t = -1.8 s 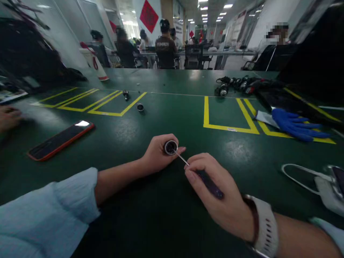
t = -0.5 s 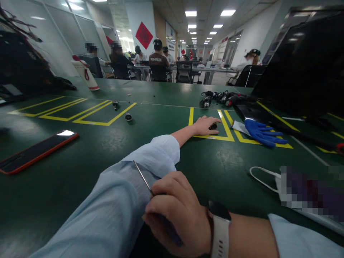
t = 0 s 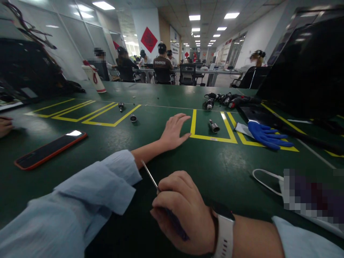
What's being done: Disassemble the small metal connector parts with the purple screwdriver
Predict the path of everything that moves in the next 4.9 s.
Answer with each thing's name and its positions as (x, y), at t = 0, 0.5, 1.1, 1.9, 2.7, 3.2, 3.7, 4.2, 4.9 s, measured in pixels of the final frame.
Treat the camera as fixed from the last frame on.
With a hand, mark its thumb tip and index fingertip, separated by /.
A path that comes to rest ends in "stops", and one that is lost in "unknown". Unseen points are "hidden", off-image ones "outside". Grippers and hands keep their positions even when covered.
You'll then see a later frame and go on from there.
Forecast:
purple screwdriver: (164, 201) (161, 199) (173, 183) (183, 175) (180, 176) (176, 175) (175, 178) (173, 174) (174, 171)
small cylindrical metal connector: (133, 119) (135, 120) (136, 121) (151, 164) (151, 169) (147, 166) (147, 163) (145, 165) (147, 167)
right hand: (158, 211)/(153, 209) (155, 210)/(150, 207) (167, 187)/(162, 186) (174, 172)/(172, 180) (172, 170)/(169, 178) (168, 173)/(165, 175) (166, 177)/(165, 182) (167, 173)/(164, 176) (171, 167)/(167, 172)

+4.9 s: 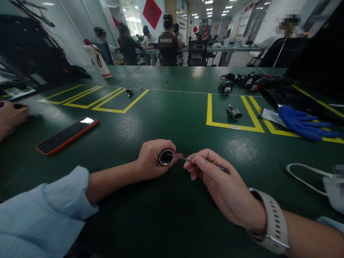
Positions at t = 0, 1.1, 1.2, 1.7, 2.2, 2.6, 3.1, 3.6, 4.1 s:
purple screwdriver: (200, 163) (194, 190) (196, 188) (197, 190) (194, 195) (198, 184) (199, 181) (198, 184) (200, 182)
small cylindrical metal connector: (166, 157) (165, 153) (165, 153) (167, 158) (166, 156) (165, 155) (164, 152) (185, 115) (231, 107)
left hand: (179, 157)/(171, 157) (180, 153)/(171, 156) (180, 153)/(171, 156) (179, 155)/(171, 157) (180, 155)/(171, 158) (178, 152)/(170, 154) (180, 153)/(170, 153) (194, 121)/(188, 114) (233, 115)/(235, 103)
right hand: (196, 158)/(191, 164) (187, 194)/(181, 197) (188, 194)/(183, 196) (188, 192)/(184, 196) (186, 195)/(180, 199) (189, 187)/(185, 190) (192, 186)/(188, 188) (190, 193)/(186, 193) (192, 195)/(189, 190)

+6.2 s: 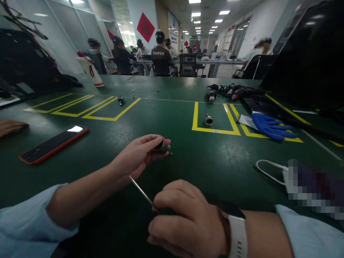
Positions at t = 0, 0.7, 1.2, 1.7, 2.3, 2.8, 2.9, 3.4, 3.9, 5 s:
purple screwdriver: (160, 210) (180, 171) (181, 169) (181, 169) (183, 166) (177, 167) (176, 166) (183, 153) (191, 157) (190, 164)
small cylindrical metal connector: (162, 147) (164, 160) (166, 157) (167, 157) (160, 151) (155, 143) (157, 144) (158, 144) (159, 147) (161, 157)
left hand: (164, 140)/(167, 139) (165, 172)/(177, 166) (162, 173)/(176, 172) (163, 177)/(177, 176) (159, 163)/(169, 156) (157, 149)/(158, 137) (158, 149)/(159, 138) (159, 149)/(160, 138) (160, 153)/(161, 140) (162, 163)/(165, 147)
right hand: (152, 238)/(150, 233) (175, 180)/(169, 176) (178, 179)/(172, 175) (179, 179)/(172, 175) (184, 175)/(174, 170) (173, 187)/(170, 173) (172, 181)/(169, 173) (176, 158)/(171, 154) (183, 148)/(183, 163) (179, 162)/(176, 169)

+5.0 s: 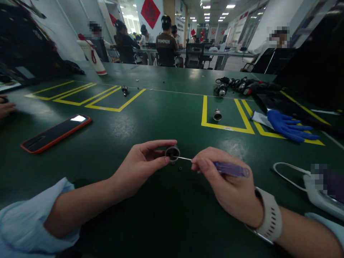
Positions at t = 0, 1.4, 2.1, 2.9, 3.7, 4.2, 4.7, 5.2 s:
purple screwdriver: (212, 165) (195, 205) (207, 159) (206, 155) (198, 199) (209, 190) (196, 161) (197, 160)
small cylindrical metal connector: (171, 153) (169, 158) (169, 156) (172, 152) (168, 158) (167, 155) (165, 148) (167, 148)
left hand: (174, 160)/(177, 143) (173, 161)/(176, 152) (172, 157)/(176, 146) (174, 156)/(176, 143) (175, 159)/(175, 149) (174, 155)/(172, 146) (170, 149)/(169, 139) (171, 150)/(171, 139)
right hand: (199, 162)/(194, 170) (175, 199)/(178, 203) (194, 152)/(197, 170) (200, 142)/(198, 159) (178, 193)/(183, 197) (187, 181)/(185, 190) (185, 157)/(184, 168) (191, 148)/(191, 163)

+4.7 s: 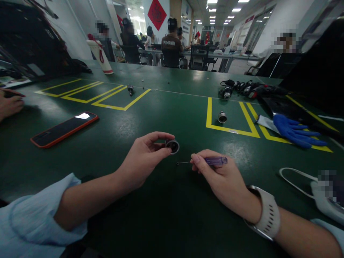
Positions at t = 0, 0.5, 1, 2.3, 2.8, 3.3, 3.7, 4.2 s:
purple screwdriver: (203, 162) (204, 161) (208, 169) (212, 182) (212, 143) (200, 124) (200, 127) (198, 129)
small cylindrical metal connector: (171, 147) (174, 147) (176, 150) (173, 145) (175, 126) (176, 119) (177, 123) (176, 123)
left hand: (177, 149)/(176, 138) (178, 150)/(178, 139) (181, 152)/(181, 142) (179, 154)/(180, 137) (182, 130)/(181, 121) (183, 123)/(180, 120) (184, 126)/(180, 126) (181, 124)/(179, 124)
right hand: (192, 157)/(191, 168) (199, 148)/(197, 163) (196, 170)/(189, 168) (198, 179)/(192, 176) (205, 141)/(202, 142) (195, 118)/(191, 126) (194, 122)/(191, 128) (193, 124)/(191, 129)

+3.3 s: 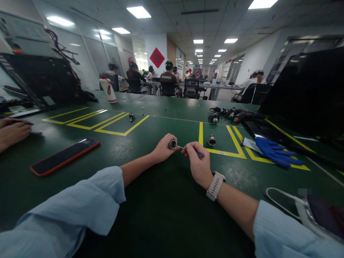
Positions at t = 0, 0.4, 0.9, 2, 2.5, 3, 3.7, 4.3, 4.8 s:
small cylindrical metal connector: (173, 144) (173, 148) (172, 148) (172, 147) (172, 147) (172, 147) (172, 148) (172, 148) (174, 151)
left hand: (179, 148)/(176, 145) (179, 150)/(175, 150) (177, 149)/(175, 149) (177, 148)/(175, 149) (178, 149)/(175, 148) (179, 149)/(175, 149) (179, 152)/(176, 150) (180, 153)/(176, 151) (177, 153)/(177, 153)

